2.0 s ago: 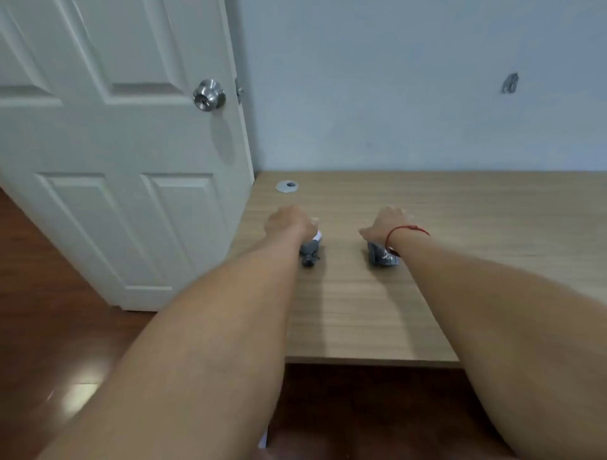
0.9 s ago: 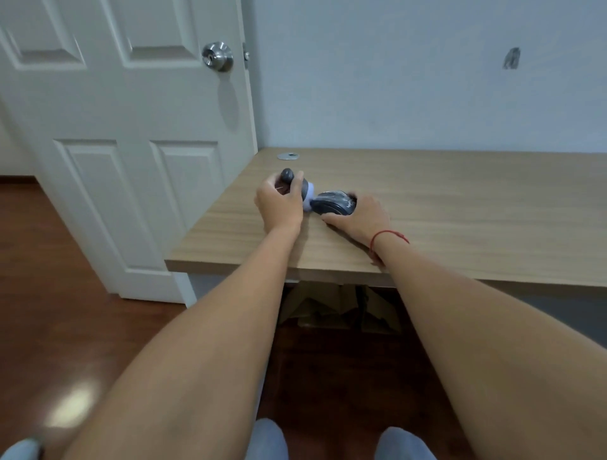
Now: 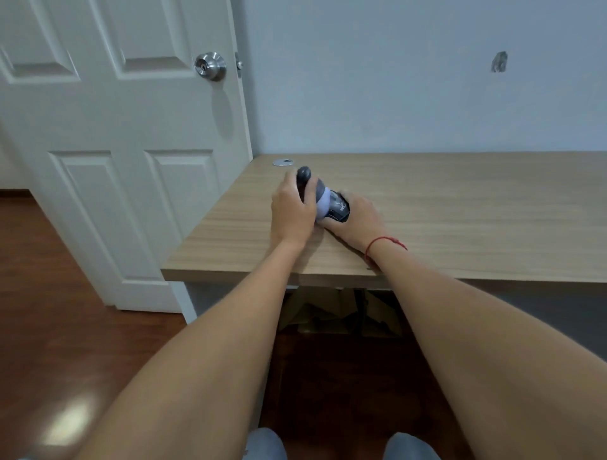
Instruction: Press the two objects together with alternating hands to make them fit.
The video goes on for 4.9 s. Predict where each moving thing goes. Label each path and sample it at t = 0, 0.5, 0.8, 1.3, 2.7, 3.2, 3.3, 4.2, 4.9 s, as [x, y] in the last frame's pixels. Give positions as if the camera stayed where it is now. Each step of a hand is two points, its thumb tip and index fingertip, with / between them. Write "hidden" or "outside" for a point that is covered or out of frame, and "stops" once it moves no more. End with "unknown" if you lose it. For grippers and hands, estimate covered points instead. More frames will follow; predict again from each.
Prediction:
gray scrub brush with white bristles: [314, 192] [295, 190] [300, 187] [307, 183] [298, 184] [296, 193] [302, 186] [315, 202] [317, 207]
left hand: [309, 174]/[304, 179] [290, 174]/[285, 179] [294, 174]/[289, 179] [299, 169]/[294, 173] [287, 169]/[284, 176] [290, 178]/[282, 180] [293, 172]/[287, 177] [309, 184]/[306, 202] [316, 190]/[312, 205]
right hand: [317, 219]/[332, 210] [317, 221]/[330, 202] [318, 221]/[331, 192] [318, 220]/[331, 192] [316, 221]/[332, 212] [316, 219]/[333, 213] [321, 220]/[333, 215] [342, 196]/[345, 208] [342, 197]/[347, 208]

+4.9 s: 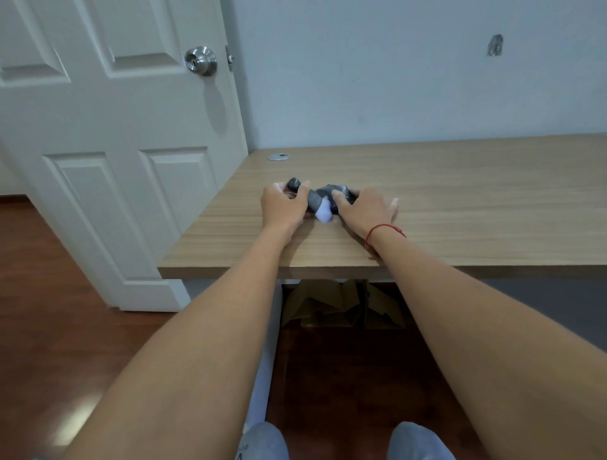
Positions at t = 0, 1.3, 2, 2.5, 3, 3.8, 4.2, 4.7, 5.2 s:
gray scrub brush with white bristles: [312, 199] [299, 178] [325, 182] [302, 188] [316, 175] [294, 186] [292, 182] [311, 188] [298, 184]
black computer mouse: [337, 197] [329, 195] [338, 198] [330, 192] [337, 191] [325, 193] [324, 193] [340, 191] [327, 192]
left hand: [310, 182]/[307, 197] [292, 163]/[290, 171] [323, 167]/[317, 179] [301, 176]/[297, 191] [309, 161]/[305, 171] [288, 172]/[284, 179] [288, 171]/[284, 180] [307, 171]/[303, 189] [298, 174]/[295, 184]
right hand: [338, 189]/[344, 200] [318, 211]/[330, 187] [321, 208]/[335, 200] [322, 208]/[334, 186] [326, 202]/[333, 178] [327, 203]/[331, 176] [326, 203]/[332, 176] [333, 197]/[343, 177] [328, 200]/[336, 177]

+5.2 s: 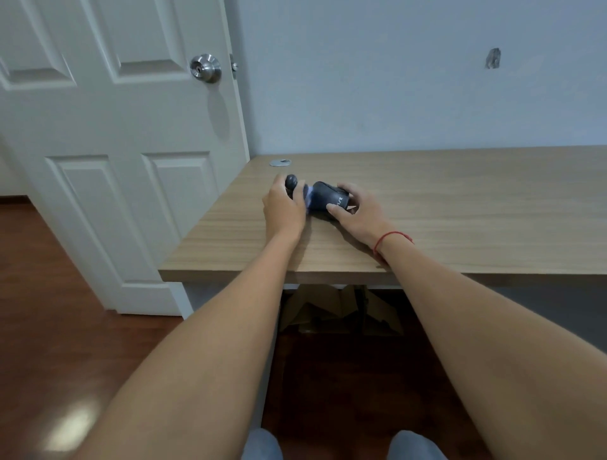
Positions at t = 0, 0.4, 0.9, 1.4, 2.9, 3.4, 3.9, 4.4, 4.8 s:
gray scrub brush with white bristles: [300, 191] [291, 191] [291, 190] [305, 183] [318, 186] [334, 195] [326, 192] [330, 196] [311, 189]
black computer mouse: [328, 198] [324, 200] [323, 201] [328, 197] [337, 198] [352, 200] [350, 199] [344, 193] [334, 201]
left hand: [300, 181]/[297, 190] [288, 178]/[287, 187] [286, 176]/[280, 184] [301, 173]/[297, 183] [314, 171]/[311, 181] [332, 179]/[324, 191] [322, 175]/[316, 188] [324, 177]/[314, 197] [309, 178]/[301, 195]
right hand: [329, 207]/[337, 184] [327, 210]/[332, 184] [326, 210]/[329, 183] [325, 204]/[335, 182] [327, 213]/[342, 186] [330, 220]/[336, 202] [325, 219]/[338, 196] [343, 190]/[337, 192] [341, 194]/[332, 195]

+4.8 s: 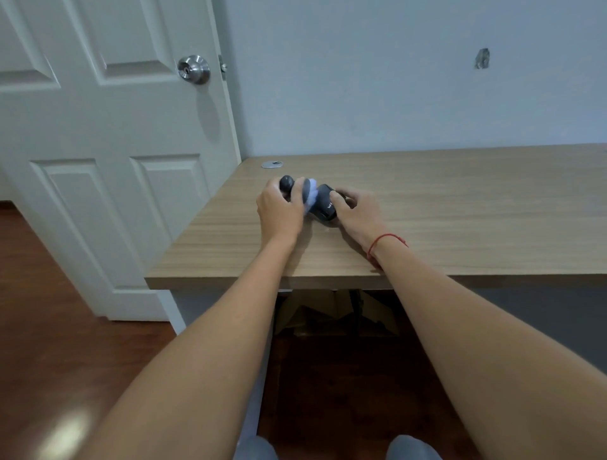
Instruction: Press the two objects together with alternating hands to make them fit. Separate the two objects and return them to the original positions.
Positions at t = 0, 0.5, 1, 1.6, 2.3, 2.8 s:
gray scrub brush with white bristles: [302, 191] [286, 192] [322, 203] [298, 184] [298, 200] [292, 200]
black computer mouse: [325, 203] [316, 203] [339, 191] [318, 203] [331, 204] [337, 202]
left hand: [300, 180]/[292, 198] [287, 182]/[281, 199] [320, 188]/[304, 212] [300, 176]/[294, 191] [300, 196]/[301, 198] [303, 212]/[302, 213]
right hand: [332, 196]/[323, 197] [332, 199]/[327, 189] [343, 193]/[336, 192] [328, 197]/[327, 185] [351, 191]/[342, 201] [328, 207]/[338, 207]

